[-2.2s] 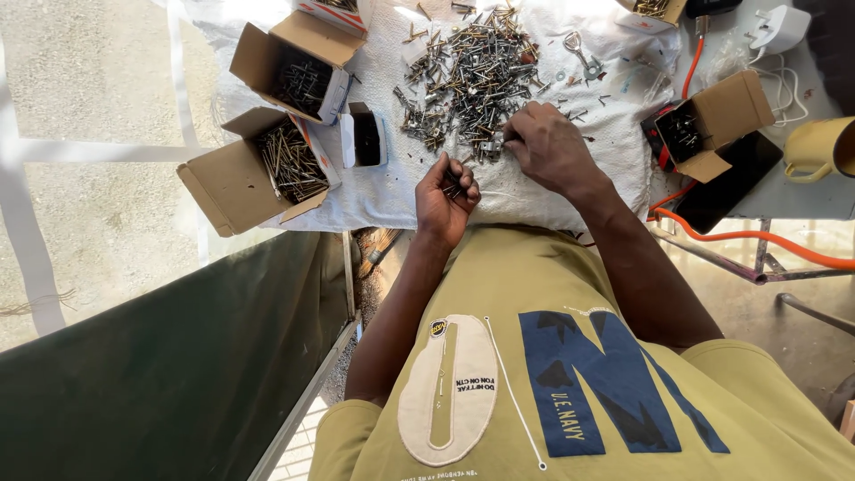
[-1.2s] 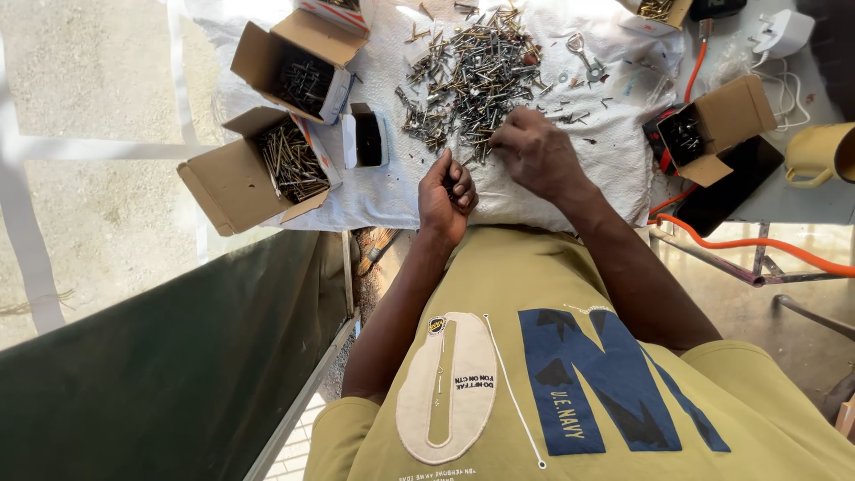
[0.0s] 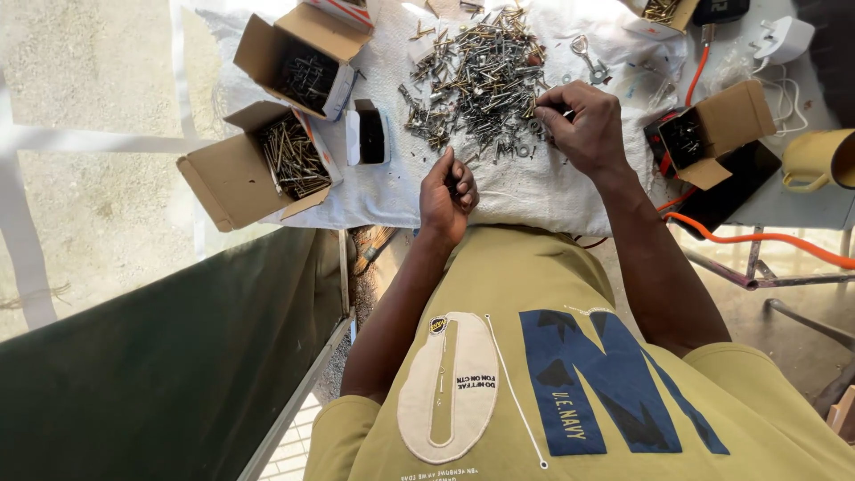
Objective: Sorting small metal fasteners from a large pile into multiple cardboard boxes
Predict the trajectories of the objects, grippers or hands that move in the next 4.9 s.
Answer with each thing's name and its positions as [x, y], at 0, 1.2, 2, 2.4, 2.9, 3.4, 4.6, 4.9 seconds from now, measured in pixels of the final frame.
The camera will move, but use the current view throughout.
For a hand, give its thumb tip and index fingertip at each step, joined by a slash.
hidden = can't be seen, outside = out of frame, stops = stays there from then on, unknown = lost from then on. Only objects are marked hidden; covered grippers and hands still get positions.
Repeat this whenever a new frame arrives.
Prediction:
left hand: [449, 148]/[455, 175] [452, 148]/[474, 158] [451, 146]/[467, 164] [451, 148]/[472, 162] [437, 146]/[452, 175] [443, 145]/[456, 173] stops
right hand: [538, 109]/[538, 103] [501, 150]/[499, 135] [532, 126]/[529, 123] [485, 161]/[478, 154] [503, 139]/[501, 134] [492, 154]/[488, 141] [495, 160]/[501, 148] [490, 163]/[491, 154]

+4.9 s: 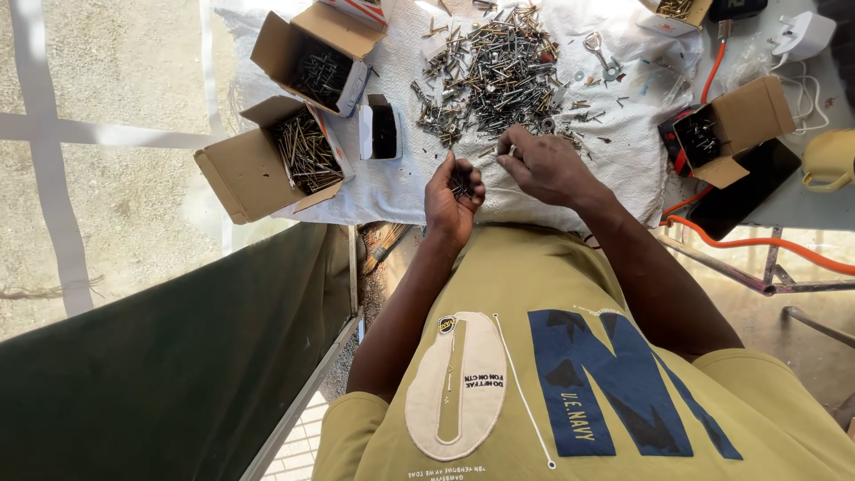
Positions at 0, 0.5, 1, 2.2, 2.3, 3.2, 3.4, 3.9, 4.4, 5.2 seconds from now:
pile of mixed metal fasteners: [497, 76] [497, 76] [497, 76] [497, 76] [497, 76] [497, 76] [496, 76] [500, 79] [508, 78] [516, 77]
left hand: [450, 152]/[468, 166] [448, 155]/[466, 171] [447, 156]/[465, 172] [448, 158]/[462, 178] [445, 157]/[457, 182] [450, 158]/[454, 186] [465, 142]/[469, 172] [462, 141]/[468, 170] [463, 139]/[467, 167] [459, 138]/[480, 155]
right hand: [503, 162]/[503, 153] [482, 144]/[487, 133] [475, 139]/[484, 128] [458, 167]/[459, 164] [482, 136]/[482, 130] [564, 101]/[566, 80] [512, 98]/[515, 77] [563, 76]/[560, 69] [593, 68]/[596, 65] [564, 81]/[557, 89]

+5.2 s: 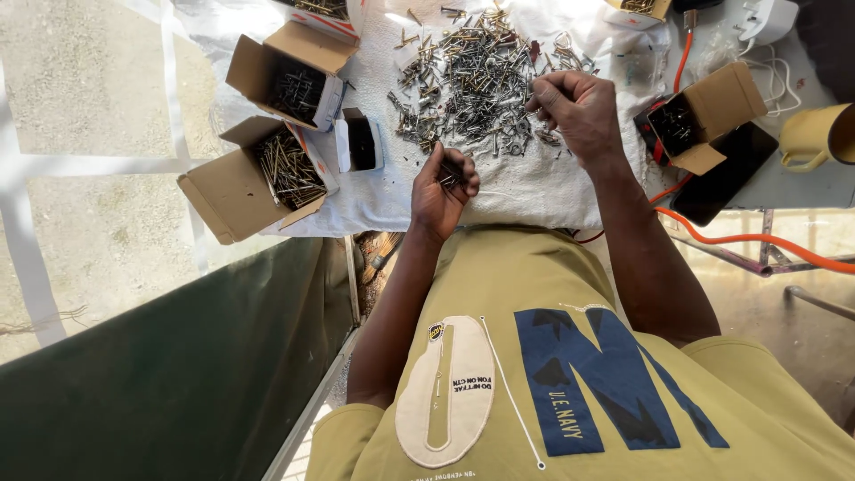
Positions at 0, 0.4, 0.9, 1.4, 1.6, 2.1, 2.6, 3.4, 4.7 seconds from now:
left hand: [438, 144]/[459, 160] [427, 148]/[458, 149] [437, 148]/[450, 164] [437, 146]/[449, 163] [437, 146]/[450, 164] [436, 147]/[466, 147] [436, 147]/[458, 143] [469, 125]/[490, 138] [449, 134]/[419, 108]
right hand: [534, 83]/[528, 90] [452, 162]/[442, 155] [529, 68]/[531, 59] [527, 74]/[531, 73] [531, 76]/[529, 77] [506, 109]/[502, 105] [456, 159]/[445, 156] [493, 127]/[472, 132] unknown

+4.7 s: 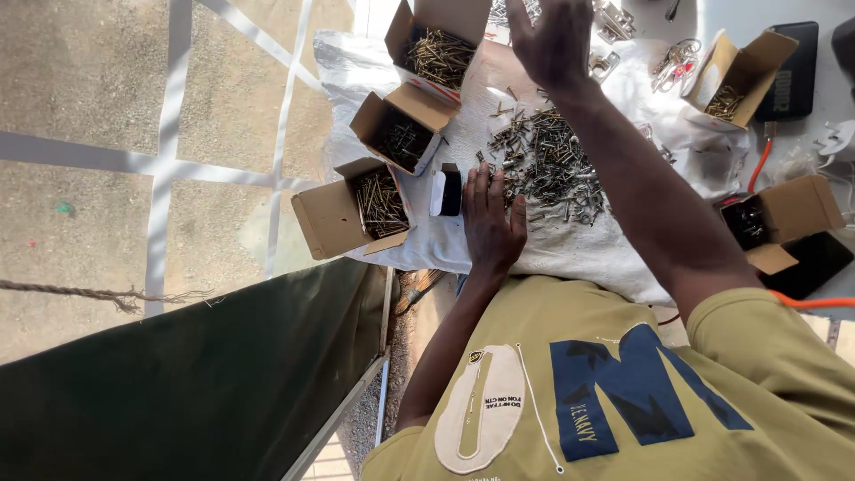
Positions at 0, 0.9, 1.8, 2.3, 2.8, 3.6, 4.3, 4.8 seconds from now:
left hand: [522, 193]/[500, 168] [516, 193]/[506, 188] [561, 149]/[557, 142] [559, 185]/[550, 181] [521, 181]/[519, 180] [505, 208]/[509, 201] [506, 198]/[513, 210] [522, 201]/[518, 195]

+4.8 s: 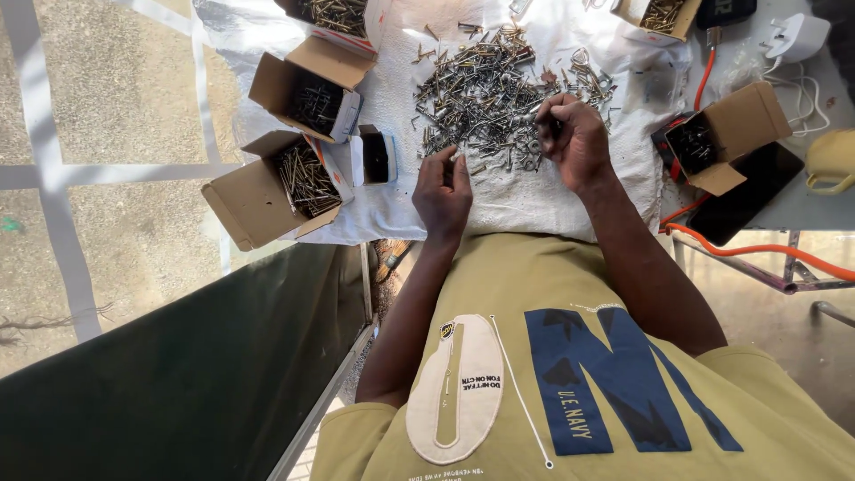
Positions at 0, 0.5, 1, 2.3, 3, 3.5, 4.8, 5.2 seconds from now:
left hand: [458, 154]/[453, 148] [459, 181]/[441, 171] [450, 176]/[434, 168] [450, 176]/[447, 176] [534, 164]/[527, 150] [538, 157]/[534, 153] [567, 123]/[561, 98] [515, 115]/[510, 109]
right hand: [546, 109]/[537, 116] [513, 124]/[512, 116] [521, 132]/[520, 124] [523, 112]/[523, 112] [637, 122]/[626, 65] [632, 120]/[610, 128] [608, 138]/[598, 150] [592, 129]/[584, 150]

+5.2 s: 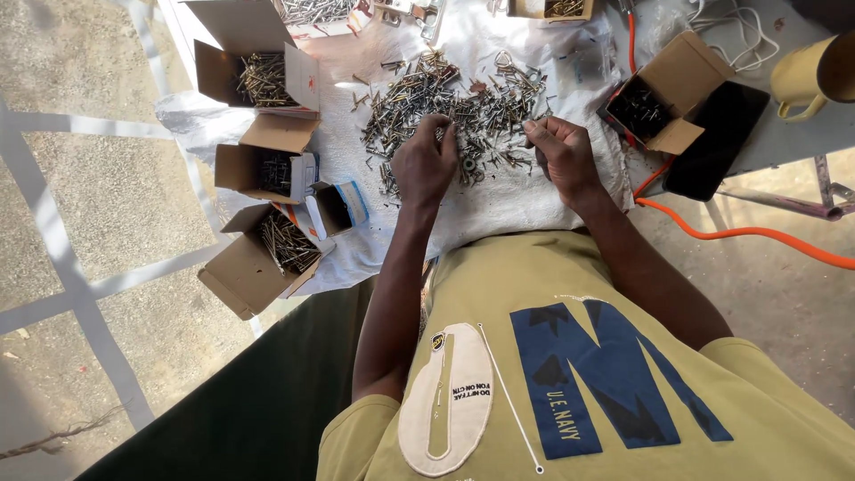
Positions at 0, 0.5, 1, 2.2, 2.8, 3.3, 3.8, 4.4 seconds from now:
left hand: [453, 131]/[447, 127] [425, 151]/[420, 138] [443, 152]/[439, 144] [510, 136]/[512, 125] [510, 144]/[510, 128] [450, 159]/[443, 151] [424, 177]/[424, 172] [509, 143]/[506, 119]
right hand: [528, 124]/[528, 145] [496, 134]/[492, 122] [506, 135]/[503, 128] [560, 133]/[551, 136] [559, 117]/[559, 146] [524, 120]/[528, 109] [515, 123]/[519, 119] [579, 100]/[570, 127]

